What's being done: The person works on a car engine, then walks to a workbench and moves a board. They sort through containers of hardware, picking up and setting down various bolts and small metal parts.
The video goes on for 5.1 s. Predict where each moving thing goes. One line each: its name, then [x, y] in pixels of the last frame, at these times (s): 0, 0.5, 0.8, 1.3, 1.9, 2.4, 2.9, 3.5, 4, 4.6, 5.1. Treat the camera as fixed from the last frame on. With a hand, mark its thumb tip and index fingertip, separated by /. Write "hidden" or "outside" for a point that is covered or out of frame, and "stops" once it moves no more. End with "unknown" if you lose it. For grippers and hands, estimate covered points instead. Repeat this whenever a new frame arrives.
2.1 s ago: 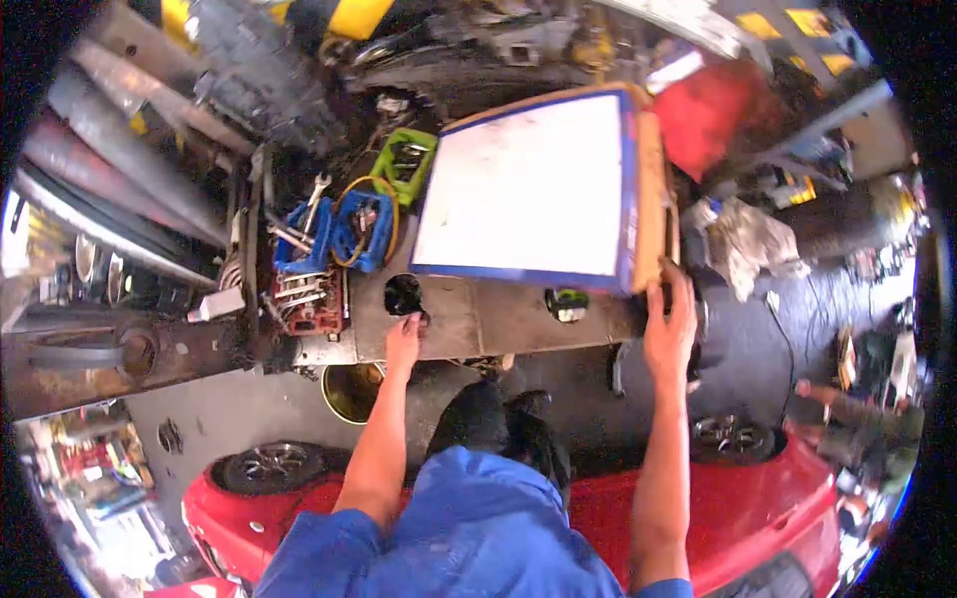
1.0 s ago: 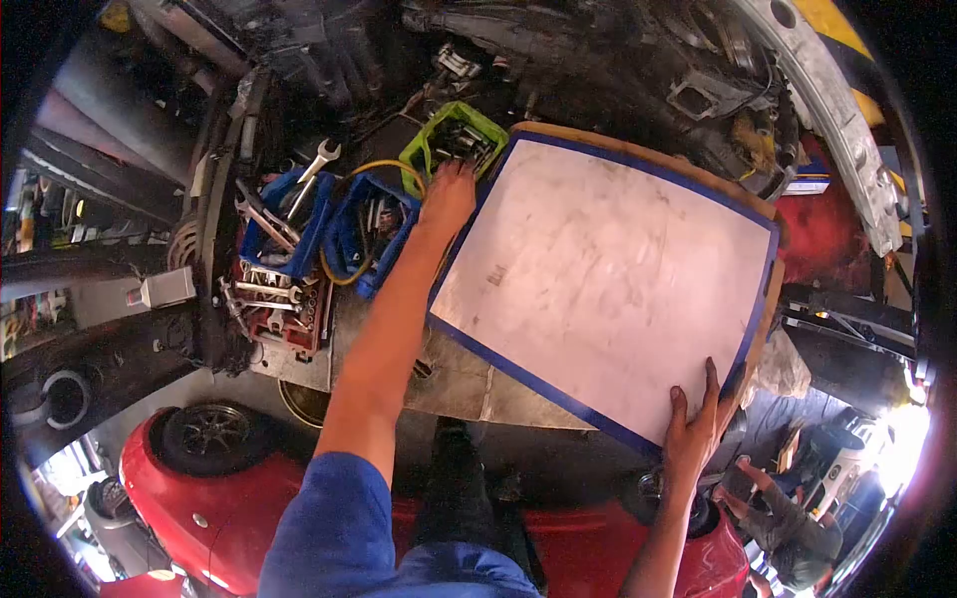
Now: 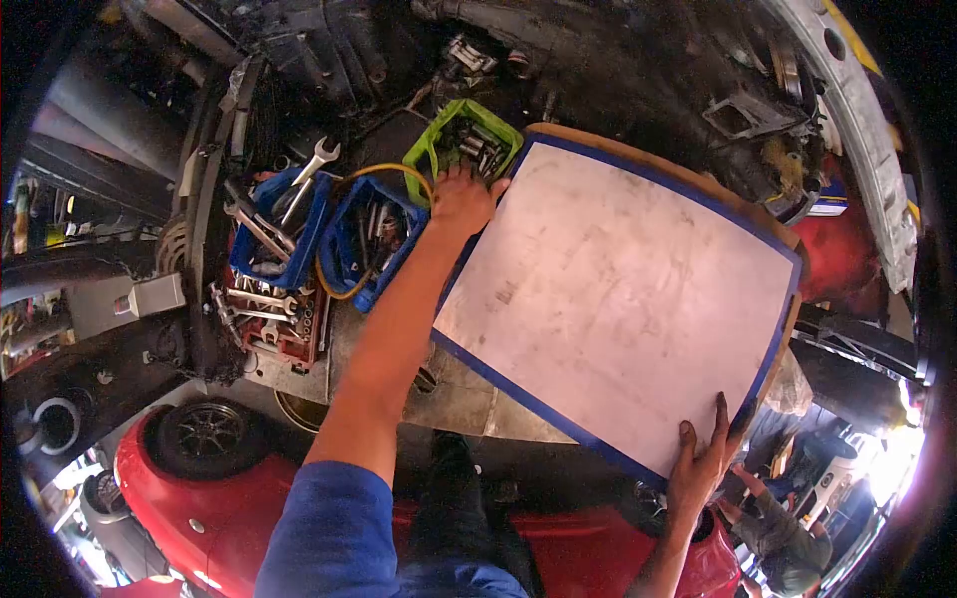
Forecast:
left hand: [504, 182]/[470, 173] [504, 183]/[467, 186] [507, 182]/[477, 178] [506, 177]/[476, 168] [482, 160]/[477, 152] [462, 184]/[451, 183] [468, 161]/[465, 152] [470, 187]/[468, 179] [472, 152]/[476, 141] [468, 181]/[456, 171] [464, 179]/[457, 175]

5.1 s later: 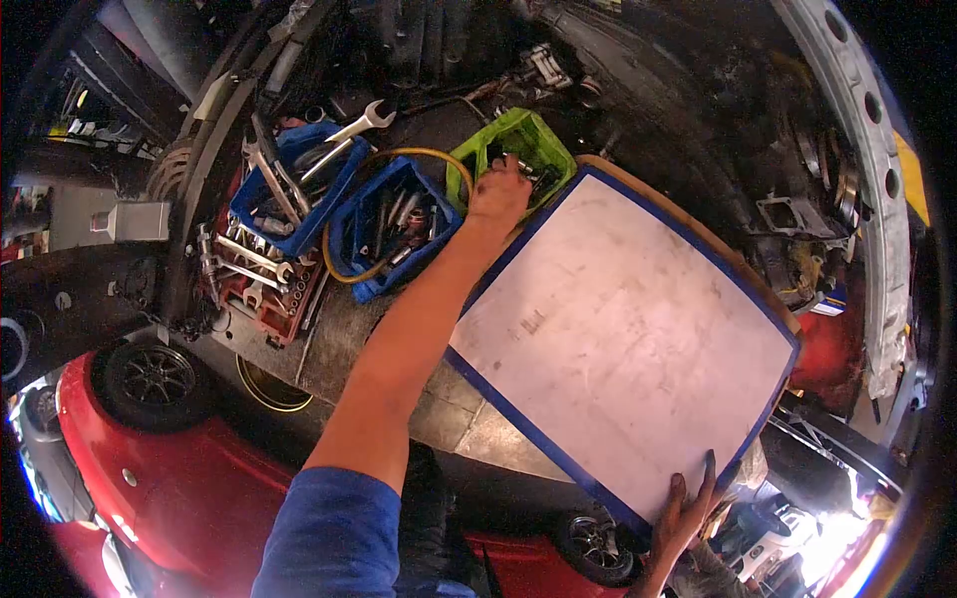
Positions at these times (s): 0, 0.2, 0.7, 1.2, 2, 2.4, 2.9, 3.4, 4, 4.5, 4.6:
left hand: [511, 190]/[504, 184] [515, 185]/[510, 177] [482, 330]/[481, 305] [500, 534]/[498, 516] [553, 549]/[543, 535] [425, 467]/[416, 453] [407, 224]/[380, 213] [443, 243]/[424, 227] [420, 218]/[400, 206] [437, 224]/[415, 219] [438, 225]/[416, 221]
right hand: [683, 479]/[714, 457] [683, 481]/[715, 457] [690, 509]/[719, 488] outside/[612, 597] [576, 588]/[581, 579] [544, 582]/[550, 574] [547, 581]/[553, 575] [542, 582]/[545, 577] [546, 570]/[548, 565] stops

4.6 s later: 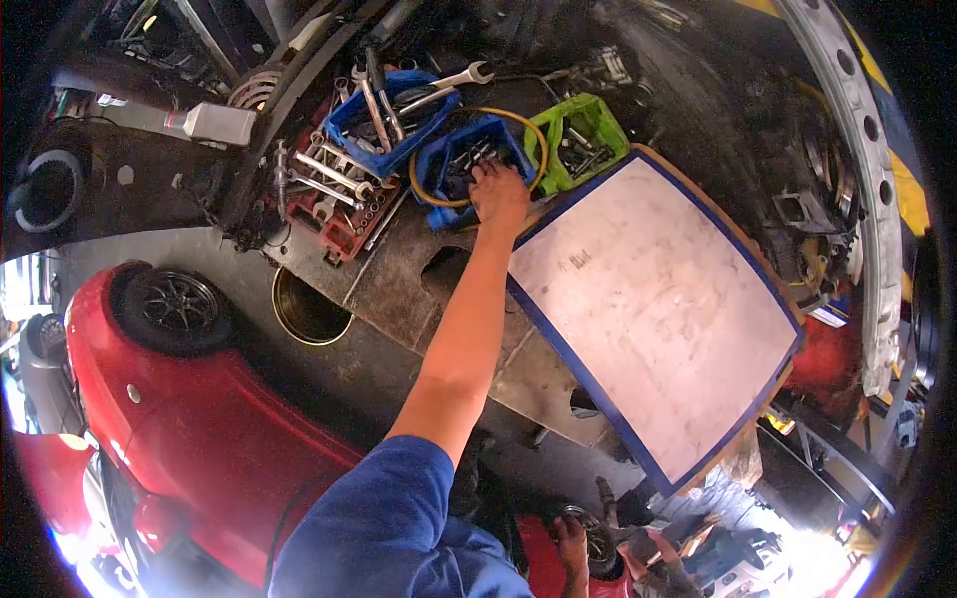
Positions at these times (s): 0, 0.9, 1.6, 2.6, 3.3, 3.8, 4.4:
left hand: [514, 171]/[494, 166] [507, 163]/[479, 155] [503, 174]/[485, 161] [471, 160]/[471, 162] [472, 171]/[472, 166] [468, 170]/[467, 165] [467, 168]/[463, 158]
right hand: [557, 524]/[558, 520] [557, 514]/[560, 508] [555, 515]/[559, 505] [559, 508]/[562, 503] [548, 515]/[547, 511] [536, 524]/[535, 522] [525, 525]/[523, 523]

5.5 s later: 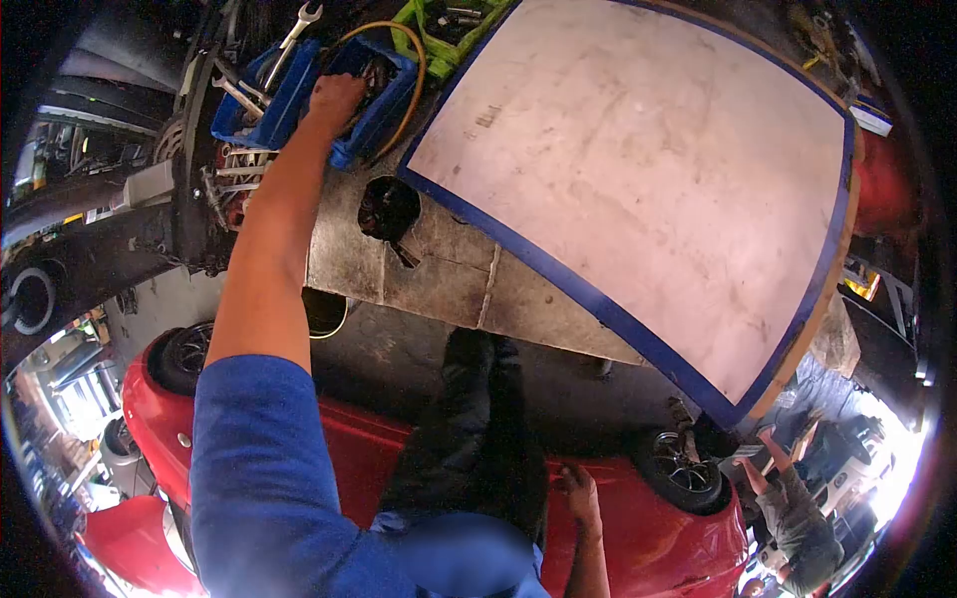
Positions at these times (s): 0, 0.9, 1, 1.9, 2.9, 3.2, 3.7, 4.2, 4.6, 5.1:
short silver bolt: hidden [338, 296] [338, 312] hidden [214, 203] [224, 206] [233, 194] [231, 198] stops
left hand: [348, 96]/[353, 91] [329, 297]/[343, 298] [336, 319]/[348, 321] unknown
right hand: [567, 470]/[564, 464] [450, 456]/[459, 441] [450, 461]/[458, 448] [388, 457]/[394, 431] [370, 74]/[364, 71] [375, 73]/[360, 70] [357, 88]/[355, 89] [363, 108]/[368, 103] [355, 106]/[357, 104] [363, 106]/[369, 102]

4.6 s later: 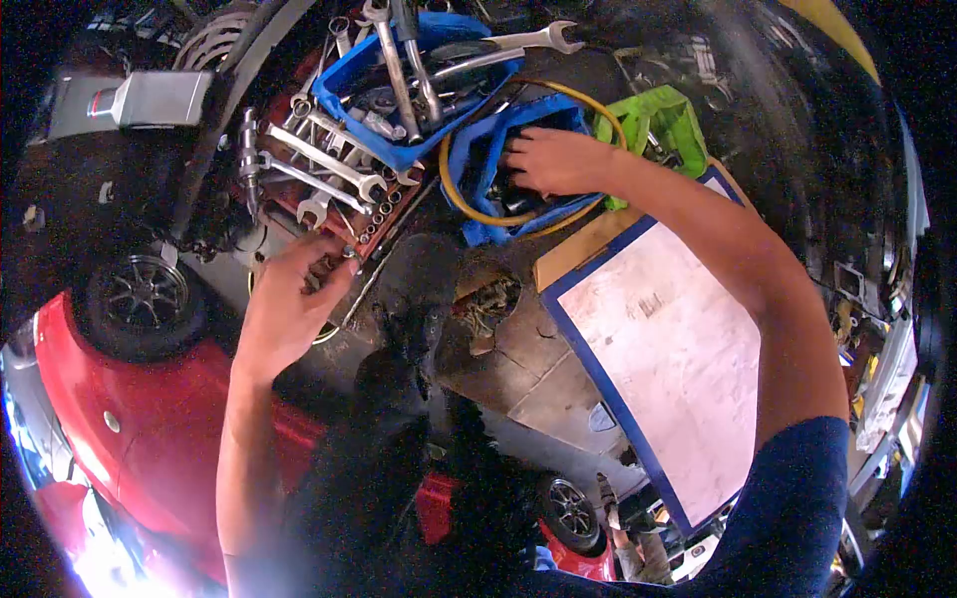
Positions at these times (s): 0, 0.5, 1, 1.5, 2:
short silver bolt: [348, 254] [356, 256] [363, 257] [399, 265] [370, 259]
long thin bolt: hidden hidden [549, 146] [597, 194] [571, 158]
left hand: [347, 267]/[339, 250] [355, 269]/[346, 252] [365, 269]/[353, 255] [402, 276]/[385, 262] [375, 270]/[365, 254]
right hand: [530, 187]/[526, 179] [529, 184]/[533, 180] [570, 185]/[565, 174] [622, 219]/[621, 233] [594, 180]/[598, 187]

